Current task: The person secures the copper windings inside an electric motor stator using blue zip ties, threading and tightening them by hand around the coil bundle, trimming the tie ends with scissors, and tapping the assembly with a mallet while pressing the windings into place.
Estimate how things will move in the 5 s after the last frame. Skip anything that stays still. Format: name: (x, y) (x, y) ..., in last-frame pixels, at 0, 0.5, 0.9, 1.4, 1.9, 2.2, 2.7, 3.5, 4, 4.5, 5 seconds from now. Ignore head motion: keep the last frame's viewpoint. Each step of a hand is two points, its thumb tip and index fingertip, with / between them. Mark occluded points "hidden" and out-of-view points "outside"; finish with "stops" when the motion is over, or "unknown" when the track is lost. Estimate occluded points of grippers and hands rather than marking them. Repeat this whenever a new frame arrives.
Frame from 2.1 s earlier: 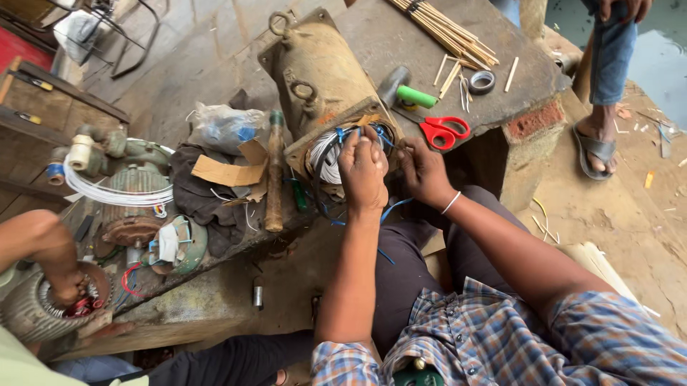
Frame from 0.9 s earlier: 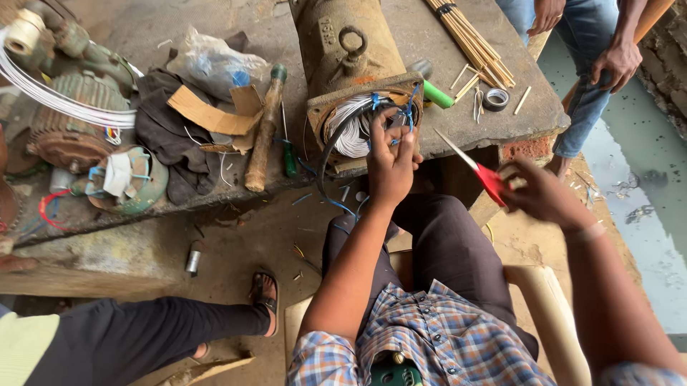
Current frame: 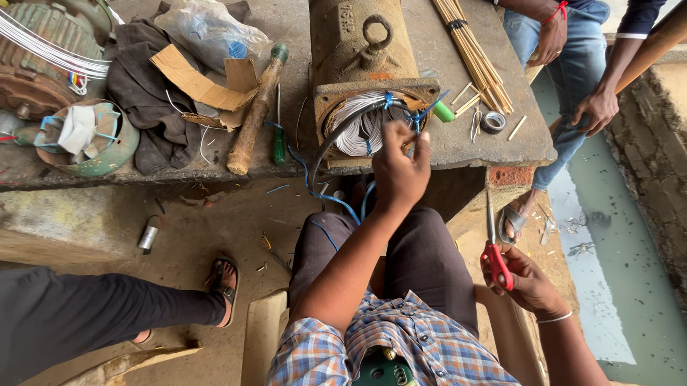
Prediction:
red-handled scissors: (493, 249) (492, 244) (508, 186) (495, 158) (460, 143) (478, 151) (450, 145) (443, 148) stops
long blue tie strip: (310, 189) (310, 189) (310, 189) (310, 189) (310, 189) (310, 189) (310, 189) (310, 189) (328, 209) (333, 223) (316, 221)
short blue tie strip: (421, 116) (414, 118) (408, 120) (409, 120) (409, 119) (406, 128) stops
black motor cable: (320, 153) (320, 153) (320, 153) (320, 153) (320, 153) (320, 153) (320, 153) (320, 153) (320, 153) (320, 153) (288, 124)
left hand: (424, 133)/(407, 130) (416, 126)/(421, 120) (412, 131)/(410, 130) (408, 133)/(417, 140) (408, 135)/(419, 139) (408, 157)/(414, 168) (398, 239)/(391, 241) (353, 165)/(363, 141) (357, 205)/(369, 210) (305, 193)/(245, 180) (279, 136)/(272, 123)
right hand: (507, 278)/(489, 252) (504, 275)/(486, 261) (537, 215)/(513, 202) (526, 175)/(506, 172) (487, 156)/(469, 154) (505, 169)/(482, 162) (461, 155)/(465, 146) (384, 162)/(381, 135) (399, 215)/(374, 188) (372, 212)/(370, 217) (369, 215)/(366, 213)

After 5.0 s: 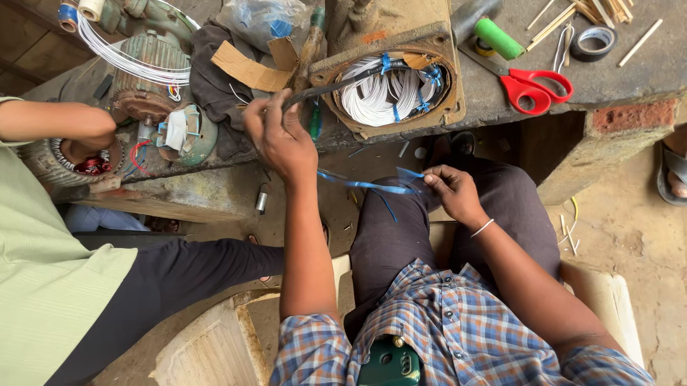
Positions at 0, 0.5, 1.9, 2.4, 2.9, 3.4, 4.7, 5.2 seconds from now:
long blue tie strip: (370, 186) (360, 202) (381, 185) (366, 205) (372, 173) (386, 166) (398, 154) (411, 164)
black motor cable: (295, 99) (324, 132) stops
left hand: (296, 111)/(286, 98) (389, 238)/(359, 203) (282, 181)/(282, 171) (423, 218)/(426, 194) (401, 210)/(408, 191) (345, 154)/(346, 142) (352, 117)/(323, 96) (359, 131)/(332, 115)
right hand: (426, 177)/(424, 175) (419, 191)/(414, 194) (446, 151)/(442, 146) (387, 119)/(388, 103) (377, 97)/(372, 91) (374, 93)/(380, 90) (399, 73)/(395, 63) (393, 89)/(391, 78)

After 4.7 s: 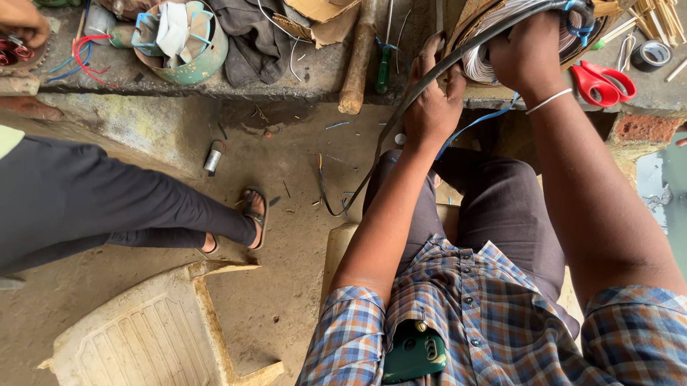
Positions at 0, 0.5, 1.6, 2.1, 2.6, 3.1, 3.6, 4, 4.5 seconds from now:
long blue tie strip: (478, 120) (478, 135) (456, 84) (451, 122) (453, 112) (453, 113) (450, 102) (433, 93) (459, 88)
left hand: (456, 66)/(436, 32) (460, 84)/(445, 57) (460, 98)/(455, 92) (452, 93)/(447, 87) (467, 116)/(463, 96) (472, 118)/(466, 99) (459, 114)/(455, 97) (446, 93)/(436, 76) (451, 101)/(450, 103)
right hand: (498, 35)/(500, 23) (481, 52)/(479, 39) (452, 106)/(455, 102) (482, 44)/(486, 39) (491, 46)/(486, 37) (479, 49)/(478, 46) (469, 52)/(463, 45) (465, 53)/(459, 37) (501, 49)/(497, 36)

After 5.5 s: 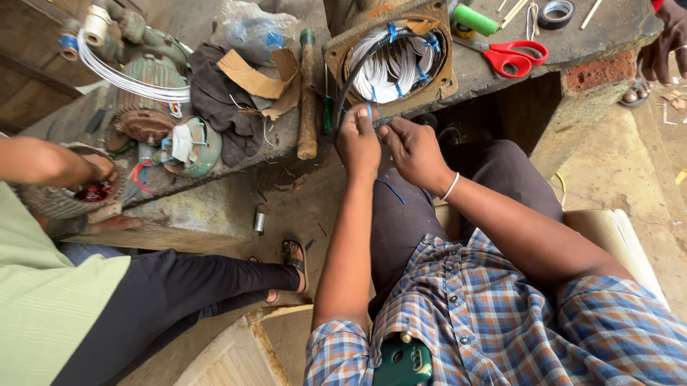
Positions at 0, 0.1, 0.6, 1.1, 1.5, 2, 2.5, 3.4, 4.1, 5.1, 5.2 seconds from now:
mallet with green handle: (466, 16) (466, 16) (464, 9) (511, 33) (401, 163) (401, 166) (407, 129) (454, 117) (410, 88) (390, 179) (389, 128)
long blue tie strip: (371, 109) (375, 109) (368, 112) (366, 108) (362, 112) (363, 111) (362, 111) (367, 110) (367, 108) (357, 112) (355, 112)
left hand: (364, 111)/(368, 109) (367, 103)/(375, 110) (362, 132)/(370, 129) (362, 124)/(370, 125) (359, 129)/(366, 127) (359, 129)/(366, 127) (358, 132)/(366, 132) (366, 129)/(371, 130) (367, 129)/(374, 132) (352, 132)/(358, 133) (350, 133)/(356, 134)
right hand: (385, 132)/(397, 141) (383, 135)/(396, 145) (469, 31)/outside (521, 69)/(530, 46) (434, 165)/(423, 143) (439, 152)/(420, 134) (426, 152)/(440, 129) (407, 128)/(407, 136) (401, 105)/(388, 126) (417, 167)/(415, 150) (413, 149)/(418, 131)

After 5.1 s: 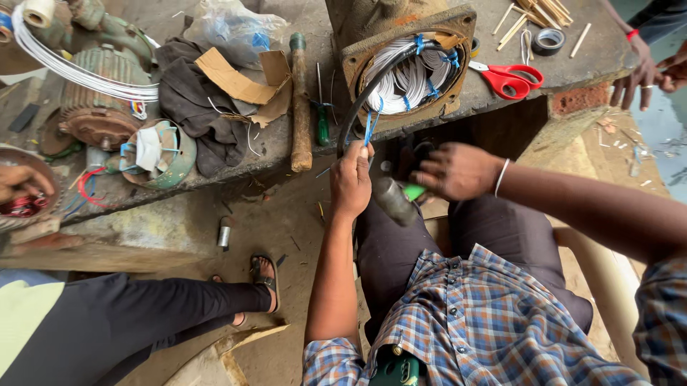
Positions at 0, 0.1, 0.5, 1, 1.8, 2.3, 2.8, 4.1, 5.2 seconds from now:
mallet with green handle: (400, 197) (401, 144) (402, 141) (442, 128) (405, 102) (404, 88) (402, 94) (409, 89) (439, 161)
right hand: (425, 185)/(424, 168) (423, 167)/(428, 148) (417, 162)/(427, 140) (424, 156)/(416, 157) (409, 123)/(398, 132) (411, 107)/(395, 141) (409, 126)/(418, 134) (425, 111)/(447, 134) (435, 192)/(436, 174)

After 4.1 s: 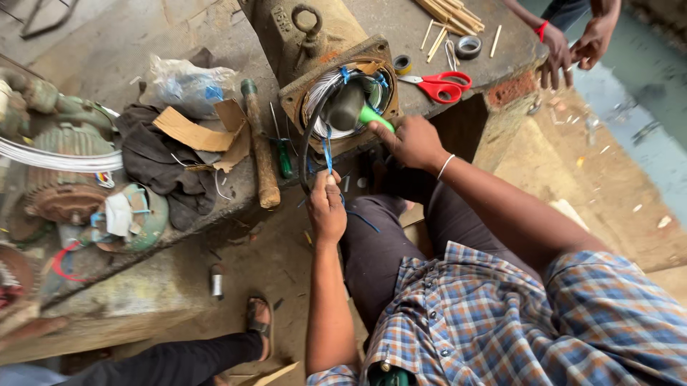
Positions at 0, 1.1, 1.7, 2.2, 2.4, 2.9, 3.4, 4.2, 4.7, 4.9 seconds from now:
mallet with green handle: (355, 109) (394, 168) (377, 137) (411, 31) (407, 40) stops
long blue tie strip: (327, 153) (331, 147) (330, 149) (334, 150) (334, 150) (331, 149) (332, 137) (345, 132) (331, 141) (334, 143)
left hand: (331, 180)/(339, 178) (333, 171)/(341, 171) (333, 173)/(341, 172) (341, 172)/(345, 163) (342, 171)/(341, 162) (334, 169)/(336, 168) (347, 161)/(346, 155) (336, 146)/(331, 143) (326, 172)/(327, 168) (328, 170)/(329, 165)
right hand: (373, 126)/(399, 142) (395, 197)/(394, 181) (382, 160)/(386, 163) (410, 44)/(431, 37) (407, 23)/(414, 7) (336, 137)/(341, 140) (342, 155)/(335, 144) (339, 150)/(337, 147) (336, 155)/(334, 152) (342, 153)/(338, 149)

